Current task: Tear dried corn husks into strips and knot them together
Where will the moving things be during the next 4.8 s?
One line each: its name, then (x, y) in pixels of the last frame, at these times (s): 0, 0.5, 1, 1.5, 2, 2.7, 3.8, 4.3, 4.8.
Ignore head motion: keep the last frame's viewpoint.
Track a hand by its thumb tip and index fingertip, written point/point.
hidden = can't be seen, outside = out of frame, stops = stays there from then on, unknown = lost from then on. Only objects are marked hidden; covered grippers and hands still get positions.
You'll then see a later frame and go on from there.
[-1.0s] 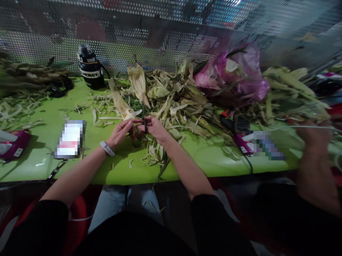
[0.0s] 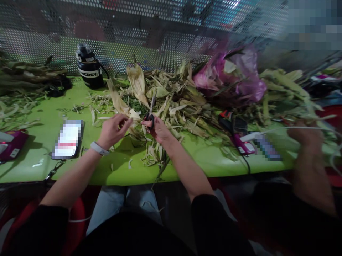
black-handled scissors: (151, 114) (149, 118) (142, 123) (152, 119) (148, 127) (146, 127) (156, 125) hidden hidden
pale corn husk strips: (133, 114) (133, 114) (133, 114) (133, 114) (133, 114) (133, 114) (126, 125) (130, 135) (132, 118)
left hand: (133, 122)/(130, 124) (134, 122)/(136, 126) (133, 123)/(134, 124) (129, 121)/(129, 122) (125, 118)/(124, 124) (126, 120)/(126, 127) (116, 120)/(115, 119) (127, 130)/(126, 128) (130, 120)/(130, 121)
right hand: (141, 121)/(145, 120) (140, 123)/(146, 120) (136, 129)/(143, 122) (146, 124)/(151, 124) (147, 133)/(152, 135) (145, 134)/(150, 132) (157, 127)/(161, 126) (145, 124)/(142, 117) (145, 122)/(139, 117)

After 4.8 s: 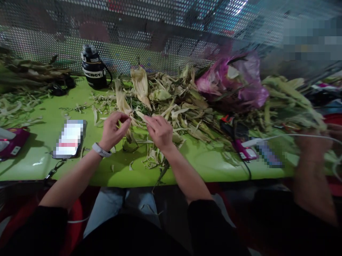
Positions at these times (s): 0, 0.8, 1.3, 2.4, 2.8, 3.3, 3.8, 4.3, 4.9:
pale corn husk strips: (136, 119) (136, 121) (141, 129) (137, 131) (135, 130) (135, 123) (134, 124) (134, 128) (134, 124)
left hand: (132, 121)/(133, 122) (134, 120)/(131, 122) (137, 128)/(135, 126) (134, 127)/(132, 126) (137, 127)/(135, 124) (132, 123)/(129, 121) stops
right hand: (147, 123)/(142, 118) (151, 119)/(150, 124) (151, 126)/(151, 129) (146, 127)/(148, 130) (142, 134)/(143, 129) (142, 128)/(145, 120) (142, 127)/(141, 124) (142, 128)/(142, 130) (147, 123)/(147, 125)

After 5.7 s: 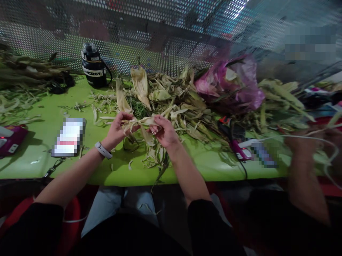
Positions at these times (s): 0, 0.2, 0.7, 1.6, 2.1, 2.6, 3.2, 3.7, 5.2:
pale corn husk strips: (140, 124) (141, 125) (140, 133) (135, 134) (145, 131) (143, 135) (144, 133) (139, 131) (135, 130)
left hand: (139, 128)/(135, 118) (140, 130)/(140, 124) (136, 122)/(136, 125) (138, 124)/(131, 118) (139, 135)/(143, 126) (140, 134)/(142, 131) (139, 133)/(140, 134) (137, 133)/(139, 134) (137, 138)/(135, 136)
right hand: (154, 119)/(156, 121) (154, 119)/(157, 123) (147, 128)/(147, 127) (138, 134)/(139, 133) (146, 124)/(149, 126) (144, 125)/(147, 128) (143, 126)/(146, 128) (140, 130)/(144, 132) (138, 133)/(140, 128)

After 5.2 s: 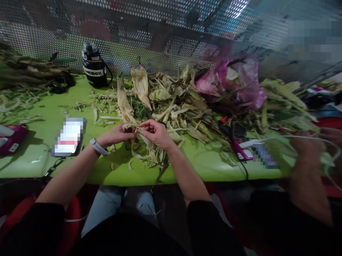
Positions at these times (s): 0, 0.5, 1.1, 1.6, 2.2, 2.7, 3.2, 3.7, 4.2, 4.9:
pale corn husk strips: (135, 130) (139, 130) (141, 134) (142, 132) (140, 131) (140, 132) (137, 133) (137, 133) (135, 127) (133, 129)
left hand: (137, 138)/(135, 136) (117, 110)/(123, 106) (142, 131)/(136, 132) (134, 126)/(137, 129) (141, 131)/(138, 134) (142, 140)/(139, 141) (141, 134)/(139, 138) (141, 133)/(136, 139) (140, 128)/(139, 128) (139, 125)/(137, 128)
right hand: (138, 132)/(140, 128) (138, 139)/(138, 139) (138, 124)/(138, 128) (136, 130)/(139, 132) (142, 121)/(148, 131) (139, 129)/(138, 129) (145, 130)/(141, 130) (143, 134)/(140, 133) (142, 127)/(138, 123) (145, 124)/(142, 123)

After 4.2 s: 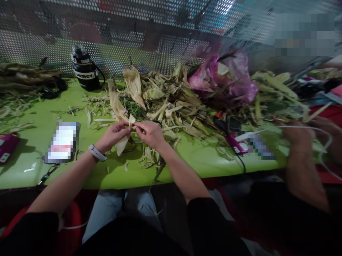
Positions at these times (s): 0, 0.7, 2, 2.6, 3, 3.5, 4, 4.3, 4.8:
pale corn husk strips: (129, 129) (127, 131) (121, 119) (128, 126) (132, 125) (132, 126) (126, 122) (123, 123) (126, 124)
left hand: (134, 129)/(134, 130) (132, 126)/(131, 129) (125, 120)/(124, 118) (131, 125)/(129, 124) (132, 127)/(132, 127) (133, 133)/(133, 129) (128, 125)/(126, 123) (129, 125)/(125, 127) (132, 126)/(129, 127)
right hand: (137, 128)/(133, 124) (140, 125)/(136, 124) (124, 142)/(124, 137) (135, 128)/(137, 128) (138, 125)/(140, 122) (138, 124)/(140, 121) (131, 131)/(140, 111) (131, 135)/(125, 127) (133, 126)/(138, 134)

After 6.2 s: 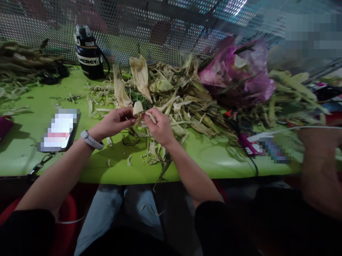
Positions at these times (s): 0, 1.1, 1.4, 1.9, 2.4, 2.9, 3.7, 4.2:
pale corn husk strips: (139, 112) (139, 110) (139, 109) (131, 106) (129, 105) (129, 109) (140, 118) (141, 120)
left hand: (138, 124)/(138, 121) (136, 113)/(134, 111) (136, 113)/(133, 110) (129, 103)/(123, 104) (126, 101)/(117, 100) (126, 104)/(121, 103) (140, 115)/(136, 112) (142, 120)/(140, 116)
right hand: (143, 115)/(144, 119) (144, 112)/(143, 117) (139, 114)/(142, 113) (139, 115)/(143, 117) (141, 113)/(144, 120) (133, 123)/(135, 127) (148, 108)/(148, 115) (143, 113)/(146, 116)

